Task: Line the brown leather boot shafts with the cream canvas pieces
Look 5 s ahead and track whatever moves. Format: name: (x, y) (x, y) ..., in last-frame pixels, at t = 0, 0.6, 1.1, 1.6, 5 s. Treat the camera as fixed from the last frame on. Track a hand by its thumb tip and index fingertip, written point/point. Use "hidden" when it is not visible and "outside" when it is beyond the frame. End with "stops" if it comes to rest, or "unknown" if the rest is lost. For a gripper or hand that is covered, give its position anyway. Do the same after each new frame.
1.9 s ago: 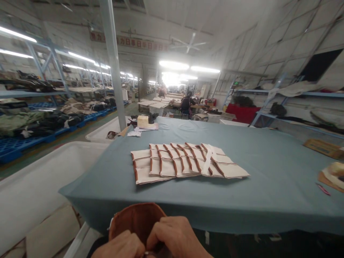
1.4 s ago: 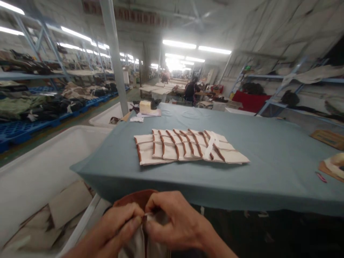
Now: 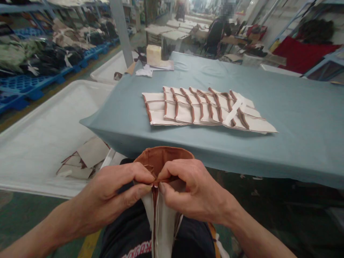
cream canvas boot shaft with brown leather inside: (161, 202) (152, 207) (160, 219) (161, 218) hidden
white fabric strip: (242, 101) (242, 101) (242, 101) (242, 101) (241, 92)
left hand: (146, 186)/(152, 188) (137, 199)/(117, 214) (139, 204)/(150, 174) (162, 194)/(148, 196) unknown
right hand: (165, 185)/(164, 192) (168, 185)/(172, 181) (155, 221)/(172, 208) (164, 191)/(171, 197) (237, 96)/(240, 97)

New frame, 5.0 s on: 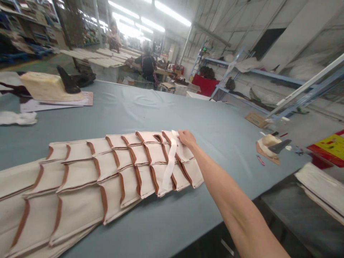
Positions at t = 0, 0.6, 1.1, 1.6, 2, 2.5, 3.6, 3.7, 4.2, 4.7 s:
white fabric strip: (175, 136) (188, 147) hidden hidden hidden hidden hidden hidden hidden hidden
right hand: (175, 136)/(178, 135) (187, 131)/(185, 134) unknown

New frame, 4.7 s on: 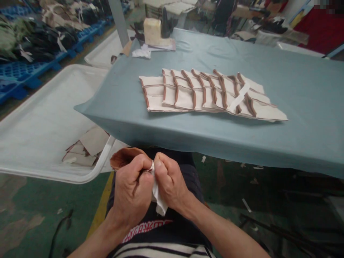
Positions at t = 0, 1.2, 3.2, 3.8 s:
cream canvas boot shaft with brown leather inside: (134, 163) (150, 193) (154, 198) (135, 188)
white fabric strip: (157, 192) (143, 203) (141, 211) (143, 193)
left hand: (145, 171)/(152, 182) (128, 172)/(142, 173) (140, 175)/(124, 184) (130, 169)/(116, 190)
right hand: (152, 162)/(161, 175) (138, 175)/(152, 177) (151, 173)/(155, 182) (149, 174)/(150, 176)

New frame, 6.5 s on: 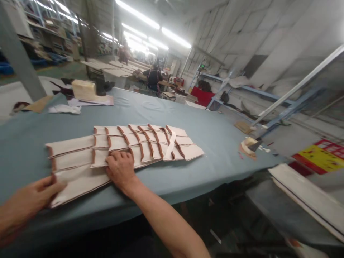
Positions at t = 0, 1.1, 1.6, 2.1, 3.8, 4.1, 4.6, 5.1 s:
white fabric strip: (170, 145) (170, 145) (170, 145) (170, 145) (170, 145) (170, 149) (172, 146) (118, 225)

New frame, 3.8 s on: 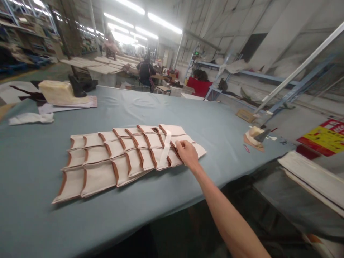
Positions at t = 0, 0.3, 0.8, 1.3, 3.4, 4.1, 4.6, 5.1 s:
white fabric strip: (165, 149) (166, 153) (166, 151) outside hidden hidden hidden hidden
right hand: (177, 142)/(177, 148) (168, 133)/(172, 139) (166, 131)/(167, 136) unknown

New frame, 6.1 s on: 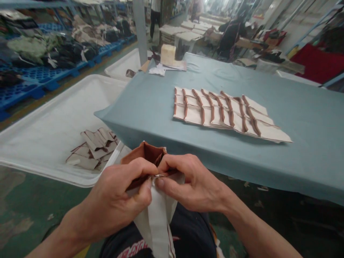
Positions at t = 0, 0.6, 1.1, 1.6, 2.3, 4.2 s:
cream canvas boot shaft with brown leather inside: (153, 195) (151, 204) (152, 205) (154, 202) (162, 196) (124, 211)
left hand: (145, 178)/(158, 180) (150, 181)/(151, 187) (149, 184)/(151, 190) (149, 178)/(157, 179) (152, 186)/(165, 190) outside
right hand: (159, 182)/(164, 187) (157, 183)/(168, 186) (160, 188)/(166, 190) (162, 183)/(166, 185) (166, 189)/(169, 188) unknown

